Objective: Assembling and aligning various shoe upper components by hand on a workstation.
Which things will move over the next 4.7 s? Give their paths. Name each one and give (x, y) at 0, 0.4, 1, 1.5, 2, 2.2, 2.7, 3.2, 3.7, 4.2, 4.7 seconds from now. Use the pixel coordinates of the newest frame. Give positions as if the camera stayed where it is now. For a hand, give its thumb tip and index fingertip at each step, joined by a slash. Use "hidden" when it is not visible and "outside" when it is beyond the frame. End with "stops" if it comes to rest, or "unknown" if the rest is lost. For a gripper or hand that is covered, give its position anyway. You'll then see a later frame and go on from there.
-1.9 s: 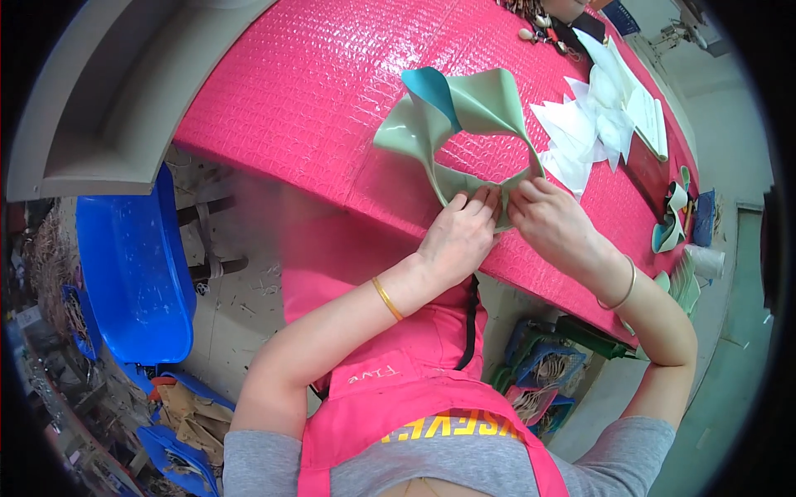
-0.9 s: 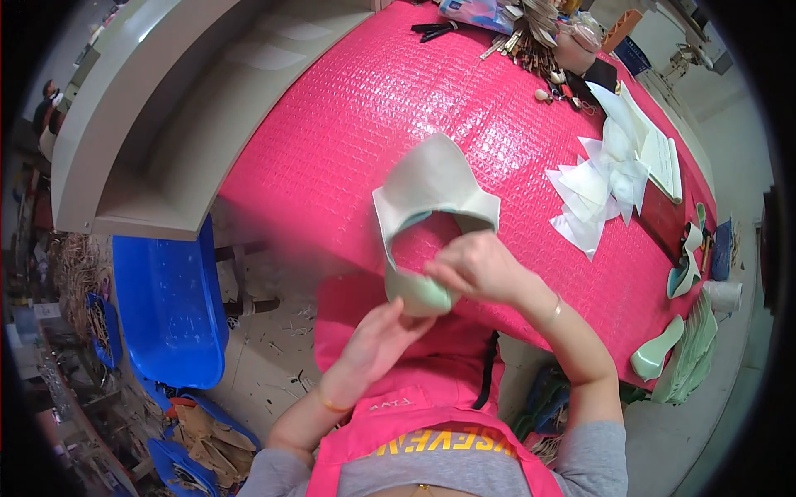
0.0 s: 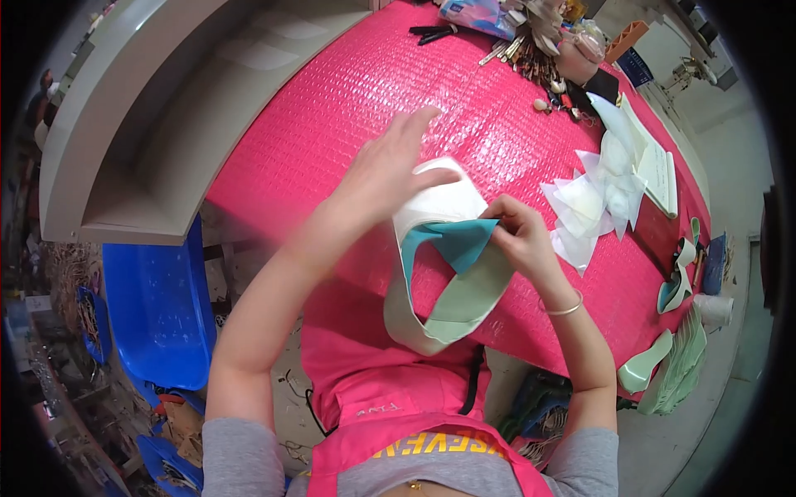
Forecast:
white shoe upper with pale green lining: (448, 242) (460, 286) (476, 235) (475, 265) (483, 247) (481, 241) (488, 246) (472, 240) (466, 250) (474, 244) (496, 234)
left hand: (451, 193)/(431, 151) (401, 287)/(404, 282) (425, 358)/(403, 354) (434, 313)/(434, 281) (436, 288)/(442, 253) (434, 283)/(441, 249) (443, 271)/(457, 243) (447, 297)/(451, 272) (456, 302)/(462, 272) (467, 282)/(479, 253) (482, 275)/(493, 254)
right hand: (488, 230)/(481, 218) (506, 279)/(500, 266) (482, 200)/(479, 196) (449, 251)/(443, 231) (440, 235)/(439, 220) (443, 234)/(442, 215) (463, 235)/(474, 218) (475, 263)/(480, 232) (479, 245)/(479, 225) (482, 235)/(488, 221) (520, 262)/(524, 240)

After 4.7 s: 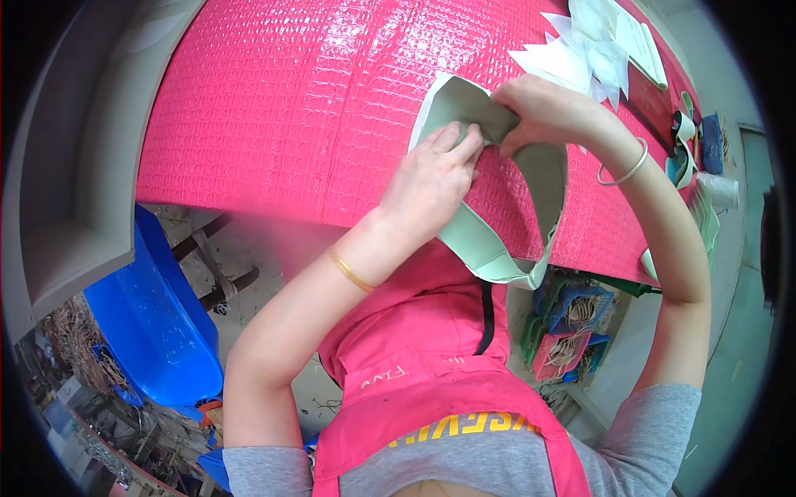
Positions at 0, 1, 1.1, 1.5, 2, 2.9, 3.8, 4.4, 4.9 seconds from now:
white shoe upper with pale green lining: (473, 118) (508, 173) (502, 174) (453, 149) (460, 133) (482, 130) (493, 140) (502, 165) (498, 163)
left hand: (469, 170)/(476, 141) (529, 151)/(528, 137) (517, 154)/(513, 139) (449, 214)/(454, 183) (462, 189)/(472, 157) (478, 184)/(486, 152) (493, 193)/(510, 162) (481, 181)/(503, 154) (481, 183)/(502, 149)
right hand: (511, 145)/(509, 119) (520, 220)/(511, 189) (513, 217)/(503, 193) (477, 147)/(478, 128) (481, 134)/(492, 125) (509, 142)/(519, 132) (525, 155)/(529, 132) (534, 220)/(514, 168) (531, 246)/(507, 211)

